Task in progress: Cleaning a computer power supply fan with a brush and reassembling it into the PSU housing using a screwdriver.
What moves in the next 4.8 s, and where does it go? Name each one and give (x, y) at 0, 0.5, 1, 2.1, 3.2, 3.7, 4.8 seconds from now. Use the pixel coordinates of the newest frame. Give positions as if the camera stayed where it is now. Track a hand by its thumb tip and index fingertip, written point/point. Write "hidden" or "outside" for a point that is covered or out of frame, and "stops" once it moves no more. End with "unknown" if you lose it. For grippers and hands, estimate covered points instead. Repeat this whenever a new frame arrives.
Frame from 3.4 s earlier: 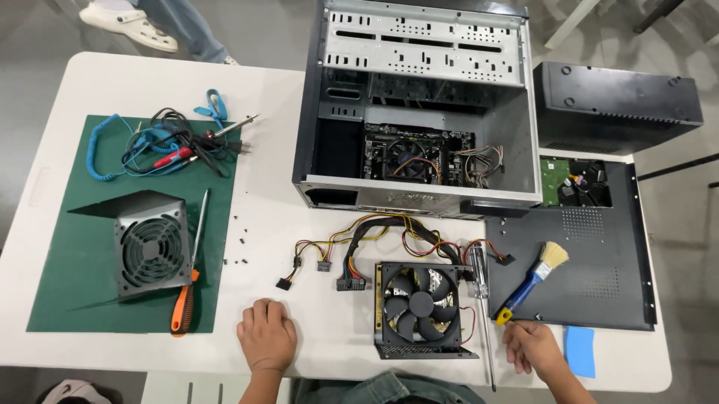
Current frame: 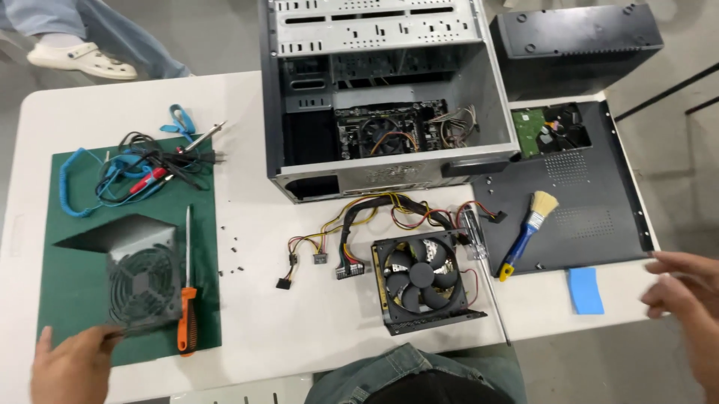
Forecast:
black PSU cover with fan grille: (144, 281) (269, 266) (454, 318) (442, 255) (425, 286) (423, 280) (422, 280)
left hand: (111, 341)/(113, 336) outside/(208, 393) (355, 321)/(360, 297) (391, 285)/(357, 221) (402, 265)/(363, 241) (399, 256)/(363, 241) (397, 248)/(370, 237)
right hand: (652, 279)/(645, 256) outside/(431, 401) (508, 309)/(464, 284) (512, 257)/(507, 222) (471, 282)/(474, 263) (469, 271)/(470, 260) (461, 272)/(458, 274)

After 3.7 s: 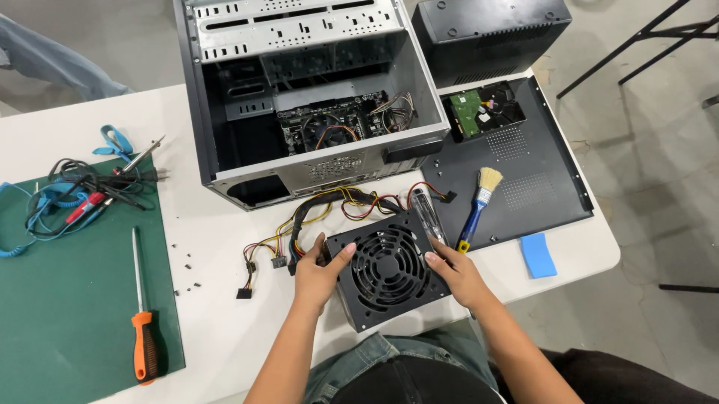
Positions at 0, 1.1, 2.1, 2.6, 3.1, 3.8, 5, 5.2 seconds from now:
left hand: (354, 245)/(321, 237) (350, 237)/(326, 232) (374, 334)/(325, 257) (372, 326)/(327, 258) (368, 327)/(327, 254) (369, 320)/(327, 249) (353, 284)/(325, 249) (358, 285)/(332, 249)
right hand: (424, 250)/(427, 241) (416, 251)/(417, 255) (428, 252)/(432, 241) (427, 251)/(428, 244) (426, 249)/(419, 250) (425, 244)/(418, 245) (423, 239)/(425, 256) (424, 239)/(425, 246)

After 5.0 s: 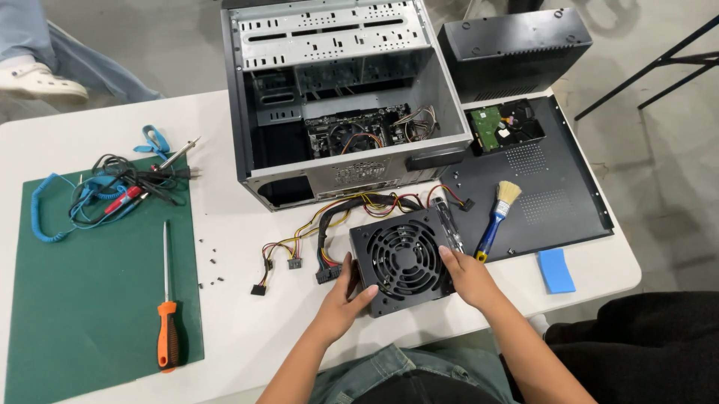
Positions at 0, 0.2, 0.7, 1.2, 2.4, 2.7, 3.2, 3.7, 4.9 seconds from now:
left hand: (374, 285)/(347, 251) (379, 286)/(354, 251) (379, 288)/(359, 251) (387, 287)/(358, 259) (363, 248)/(346, 235) (370, 252)/(355, 237) (376, 261)/(360, 225) (419, 265)/(406, 229) (361, 211)/(375, 194)
right hand: (443, 246)/(444, 264) (444, 246)/(444, 254) (444, 247)/(447, 248) (439, 245)/(461, 214) (449, 263)/(455, 232) (450, 262)/(448, 241) (439, 248)/(442, 214) (427, 248)/(442, 220) (421, 245)/(444, 227)

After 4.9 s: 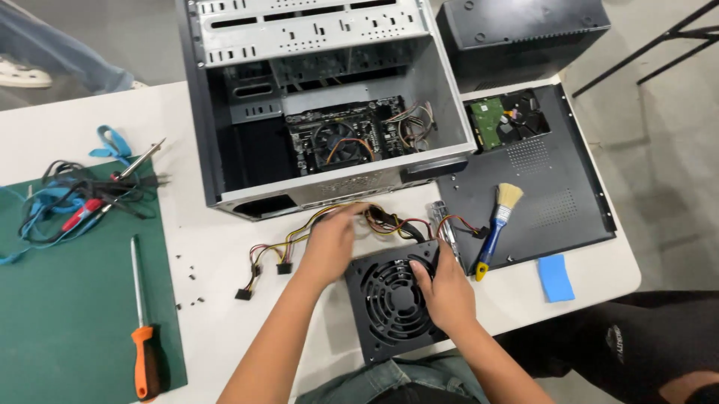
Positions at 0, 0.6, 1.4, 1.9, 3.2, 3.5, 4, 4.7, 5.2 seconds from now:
black PSU cover with fan grille: (401, 300) (400, 292) (399, 289) (396, 282) stops
power supply unit with fan and cables: (401, 303) (399, 295) (397, 293) (396, 285) stops
clear-handled screwdriver: (452, 245) (452, 245) (452, 245) (452, 245) (715, 316) outside outside outside outside
small black screw: (193, 303) (193, 303) (193, 303) (193, 303) (371, 302) (397, 311) (399, 321) (387, 325) (377, 309)
left hand: (349, 227)/(365, 206) (258, 337)/(261, 322) (191, 313)/(198, 295) (243, 328)/(246, 313) (355, 330)/(364, 314) (388, 330)/(395, 311) (389, 330)/(397, 315) (382, 332)/(390, 313) (396, 330)/(392, 299)
right hand: (414, 264)/(439, 240) (412, 257)/(436, 237) (411, 256)/(436, 229) (476, 289)/(470, 275) (632, 344)/(614, 360) (537, 386)/(504, 379) outside outside outside/(422, 377)

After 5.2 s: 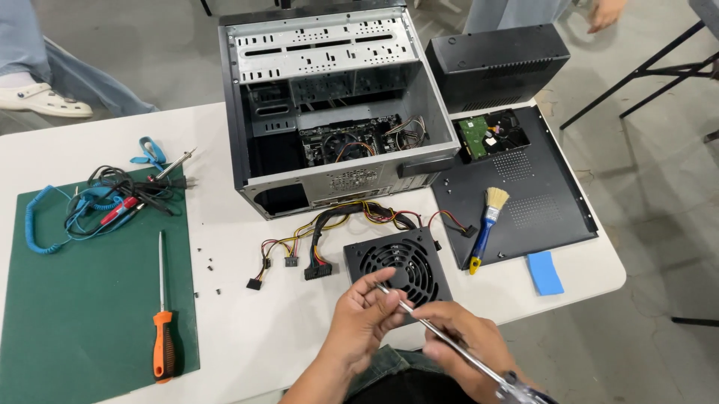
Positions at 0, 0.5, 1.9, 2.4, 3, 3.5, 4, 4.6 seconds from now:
clear-handled screwdriver: (477, 364) (466, 316) (481, 192) (466, 189) (449, 166) (446, 159) (450, 157) (436, 162)
small black screw: (379, 286) (368, 268) hidden hidden hidden hidden hidden hidden
left hand: (395, 295)/(392, 273) (371, 271)/(371, 254) (407, 316)/(419, 279) (407, 311)/(418, 276) (410, 305)/(418, 269) stops
right hand: (428, 346)/(417, 321) (494, 345)/(494, 316) (503, 180)/(541, 154) (486, 180)/(517, 138) (458, 173)/(470, 141) (467, 169)/(456, 146) (457, 148)/(475, 133) (441, 155)/(465, 138)

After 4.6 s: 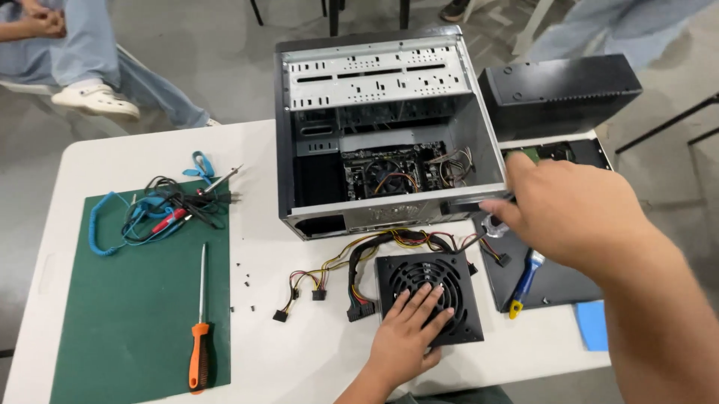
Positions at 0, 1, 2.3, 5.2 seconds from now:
clear-handled screwdriver: (489, 229) (509, 233) (503, 240) (578, 348)
small black screw: (247, 275) (247, 275) (247, 275) (418, 353)
left hand: (442, 345)/(452, 310) (444, 344)/(456, 310) (441, 343)/(455, 310) (418, 353)/(403, 338)
right hand: (490, 206)/(518, 189) (522, 203)/(548, 177) (517, 225)/(544, 204) outside

